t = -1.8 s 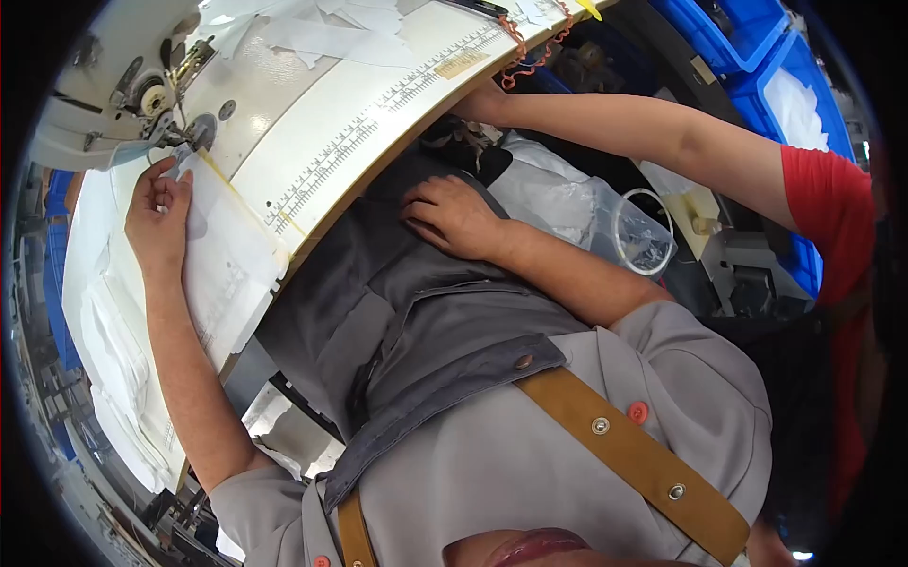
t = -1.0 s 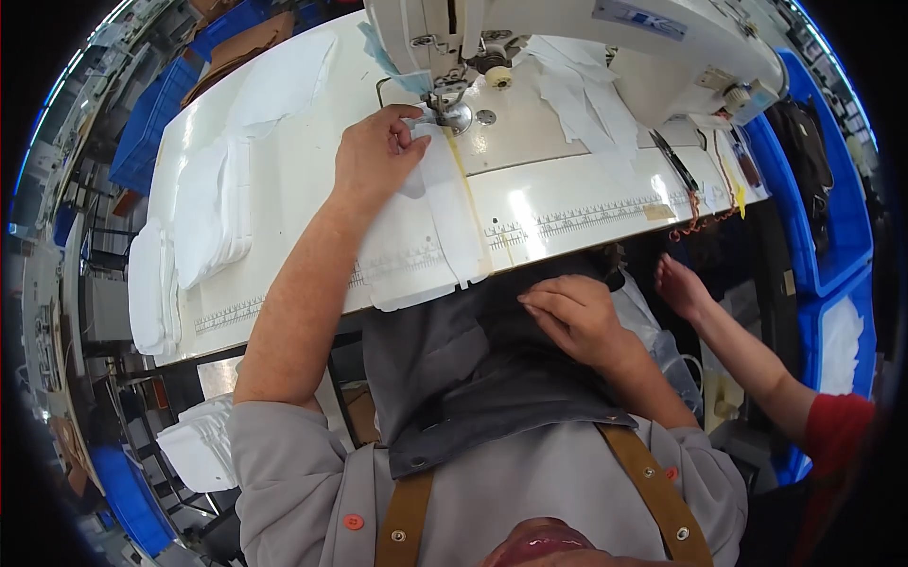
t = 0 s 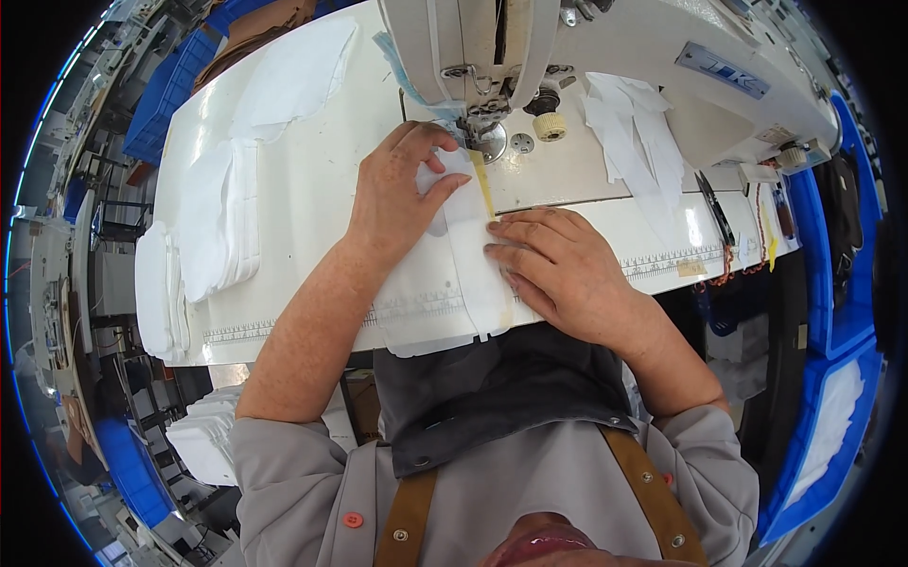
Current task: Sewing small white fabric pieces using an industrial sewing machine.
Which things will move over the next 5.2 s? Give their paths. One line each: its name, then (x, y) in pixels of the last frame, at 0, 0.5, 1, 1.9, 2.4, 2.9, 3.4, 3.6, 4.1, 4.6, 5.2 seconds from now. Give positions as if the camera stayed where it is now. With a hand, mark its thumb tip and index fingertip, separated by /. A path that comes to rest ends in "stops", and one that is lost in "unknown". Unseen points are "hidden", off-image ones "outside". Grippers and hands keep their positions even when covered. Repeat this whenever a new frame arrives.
sheer white fabric panel: (428, 269) (428, 271) (428, 269) (427, 272) (431, 266) (434, 266) (431, 270) (431, 270) (433, 271) (426, 254) (431, 235)
narrow white fabric strip: (477, 244) (477, 245) (475, 246) (475, 247) (484, 240) (483, 243) (483, 249) (483, 249) (487, 248) (474, 227) (476, 218)
left hand: (461, 179)/(449, 150) (459, 180)/(444, 155) (445, 173)/(433, 163) (454, 177)/(438, 160) (443, 165)/(443, 148) (461, 164)/(461, 158) (465, 167)/(459, 161) (464, 165)/(458, 162) (466, 180)/(463, 158) (452, 211)/(456, 166) (450, 197)/(462, 152)
right hand: (514, 277)/(500, 255) (513, 277)/(500, 255) (511, 276)/(499, 255) (511, 276)/(500, 255) (516, 232)/(483, 206) (510, 253)/(488, 225) (515, 254)/(500, 227) (513, 252)/(498, 225) (517, 255)/(498, 229) (500, 234)/(483, 208) (499, 225)/(484, 197)

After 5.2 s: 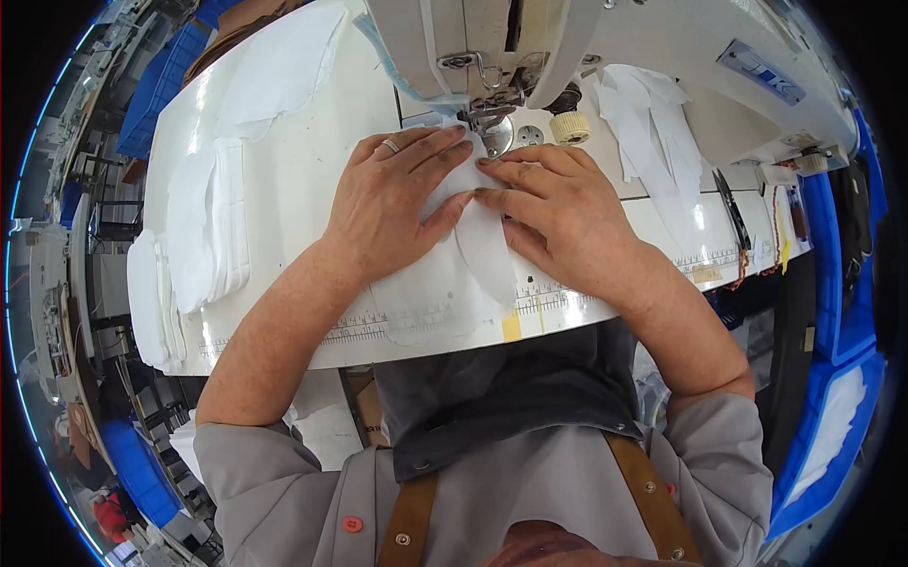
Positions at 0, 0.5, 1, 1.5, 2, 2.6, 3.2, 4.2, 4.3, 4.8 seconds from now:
sheer white fabric panel: (431, 238) (429, 220) (418, 207) (423, 204) (422, 202) (418, 197) (418, 166) (398, 98) (402, 97) (411, 87)
narrow white fabric strip: (480, 220) (479, 213) (470, 206) (476, 205) (476, 202) (469, 199) (462, 163) (441, 108) (448, 100) (456, 87)
left hand: (452, 196)/(464, 146) (443, 257)/(481, 193) (473, 288)/(481, 277) (476, 296)/(487, 291) (474, 298)/(485, 292) (472, 252)/(488, 210) (469, 227)/(484, 182) (370, 78)/(348, 69) (361, 86)/(322, 80) (396, 86)/(375, 85)
right hand: (506, 227)/(489, 197) (486, 272)/(492, 190) (531, 343)/(529, 274) (522, 358)/(517, 298) (523, 342)/(518, 291) (523, 322)/(516, 290) (524, 264)/(512, 239) (503, 201)/(491, 152) (509, 200)/(492, 153) (520, 198)/(500, 145)

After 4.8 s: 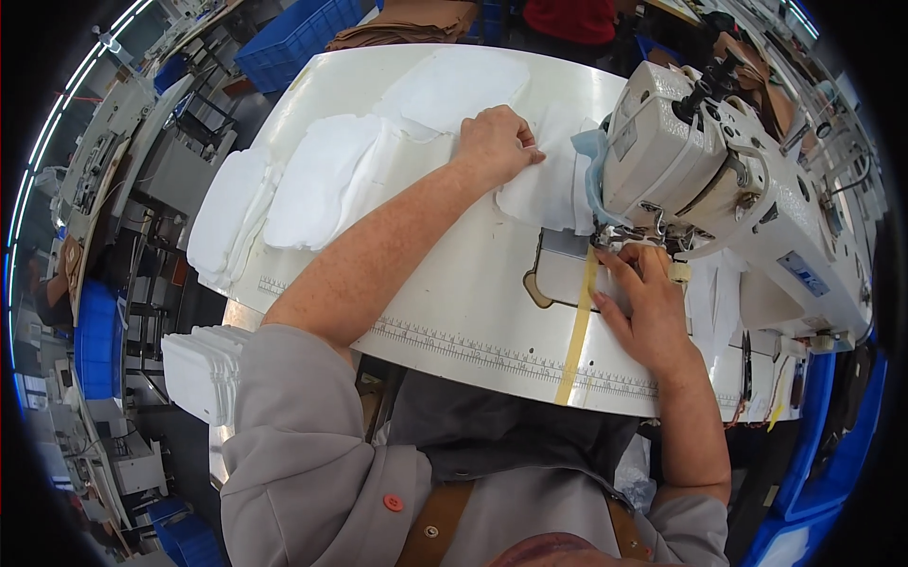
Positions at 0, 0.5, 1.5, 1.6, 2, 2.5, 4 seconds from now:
sheer white fabric panel: (546, 167) (454, 92) stops
narrow white fabric strip: (583, 187) (486, 97) hidden hidden hidden hidden hidden
sheer white fabric panel: hidden hidden (336, 175) (336, 177) (257, 126) (433, 243) (527, 329)
left hand: (539, 162)/(522, 151) (438, 51)/(414, 25) (349, 199)/(346, 188) (347, 200)/(342, 192) (201, 120)/(209, 118) (437, 275)/(440, 270) (632, 329)/(622, 301)
right hand: (601, 299)/(605, 253) (600, 298)/(602, 253) (399, 276)/(379, 223) (369, 252)/(356, 192) (339, 258)/(350, 186) (437, 312)/(434, 246) (648, 391)/(652, 376)

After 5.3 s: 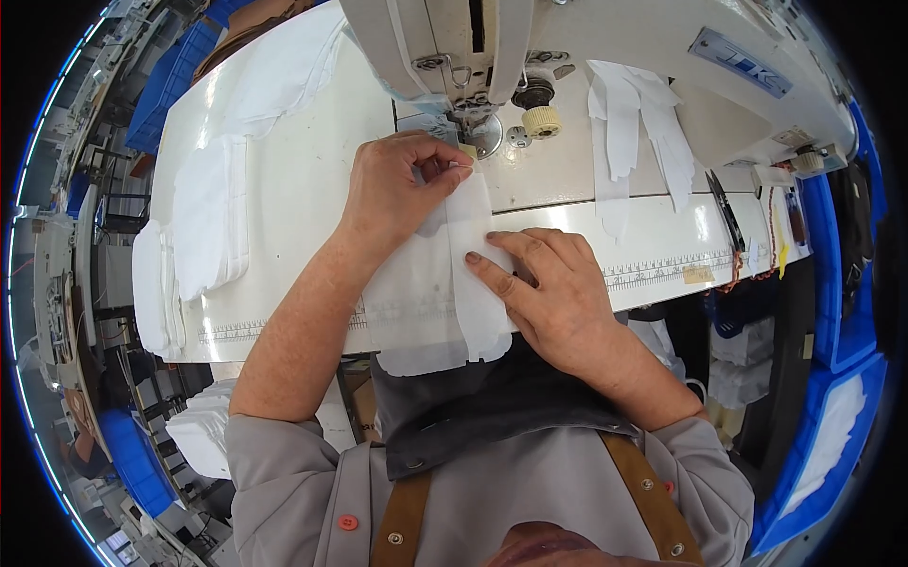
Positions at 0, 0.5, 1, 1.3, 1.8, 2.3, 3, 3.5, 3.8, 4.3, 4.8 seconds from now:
sheer white fabric panel: (426, 276) (428, 277) (411, 242) (414, 234) (410, 229) (410, 204) (412, 201) (408, 204) (410, 200) (404, 161) (392, 110)
narrow white fabric strip: (477, 258) (478, 258) (470, 235) (470, 227) (466, 222) (458, 196) (460, 194) (457, 197) (459, 190) (452, 150) (446, 120)
left hand: (461, 173)/(459, 163) (454, 168)/(459, 144) (445, 199)/(461, 156) (447, 188)/(465, 148) (443, 209)/(458, 160) (455, 276)/(464, 270) (465, 290)/(481, 279) (451, 276)/(462, 249) (461, 264)/(475, 231) (457, 221)/(470, 180) (450, 159)/(456, 137)
right hand: (509, 297)/(477, 259) (510, 298)/(481, 259) (501, 259)/(473, 223) (500, 247)/(470, 213) (496, 246)/(470, 213) (503, 302)/(501, 246) (503, 344)/(499, 294) (501, 328)/(492, 280) (514, 323)/(494, 277) (507, 257)/(491, 218) (488, 204)/(486, 157)

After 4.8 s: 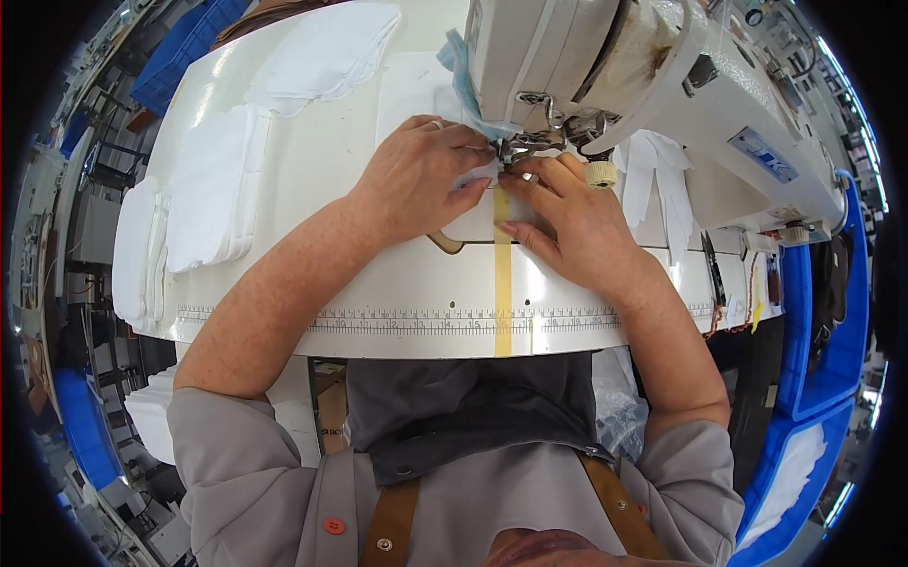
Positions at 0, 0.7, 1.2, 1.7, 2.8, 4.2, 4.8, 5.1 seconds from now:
sheer white fabric panel: (433, 120) (431, 80) (322, 57) stops
narrow white fabric strip: (480, 142) (458, 87) (358, 48) (344, 45) (344, 45) hidden hidden hidden
sheer white fabric panel: hidden hidden hidden (235, 176) (92, 135) (444, 305) (436, 291) (427, 266)
left hand: (475, 180)/(485, 160) (410, 45)/(399, 34) (287, 29)/(265, 10) (228, 195)/(224, 190) unknown
right hand: (506, 230)/(512, 185) (517, 226)/(512, 182) (516, 228)/(510, 184) (520, 225)/(508, 204) (243, 245)/(239, 178) (613, 275)/(620, 253) (610, 280)/(617, 259) (612, 277)/(626, 252)

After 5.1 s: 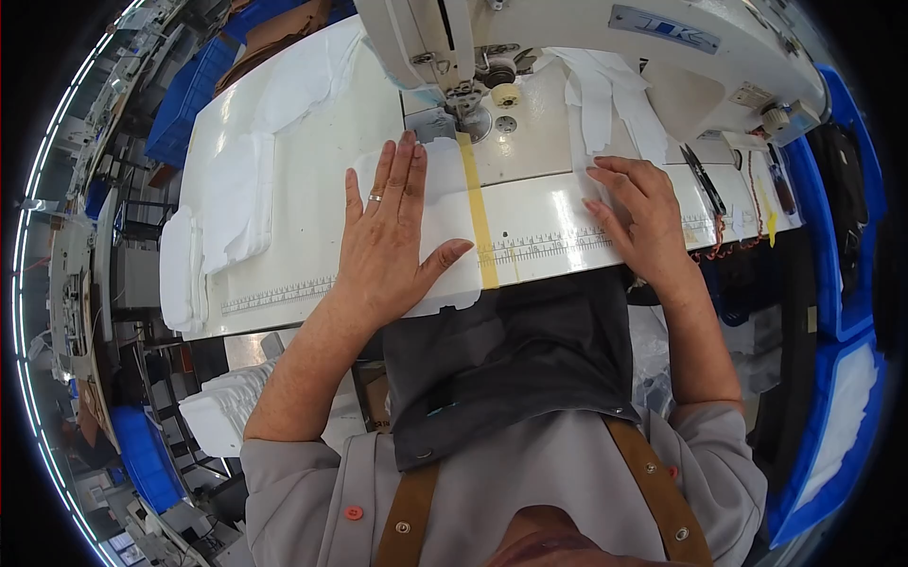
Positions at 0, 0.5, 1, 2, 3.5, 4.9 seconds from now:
sheer white fabric panel: (418, 227) (412, 201) (412, 201) (411, 223) (414, 221) (411, 178)
narrow white fabric strip: (587, 156) (583, 144) (490, 207) (450, 193) (461, 200) (455, 172)
left hand: (466, 240)/(418, 150) (511, 225)/(493, 169) (472, 169)/(483, 126) (438, 137)/(430, 132) (453, 169)/(452, 147) (460, 240)/(463, 230)
right hand: (593, 204)/(598, 177) (596, 203)/(601, 188) (552, 295)/(555, 277) (483, 218)/(455, 188) (494, 219)/(470, 186) (502, 250)/(500, 211)

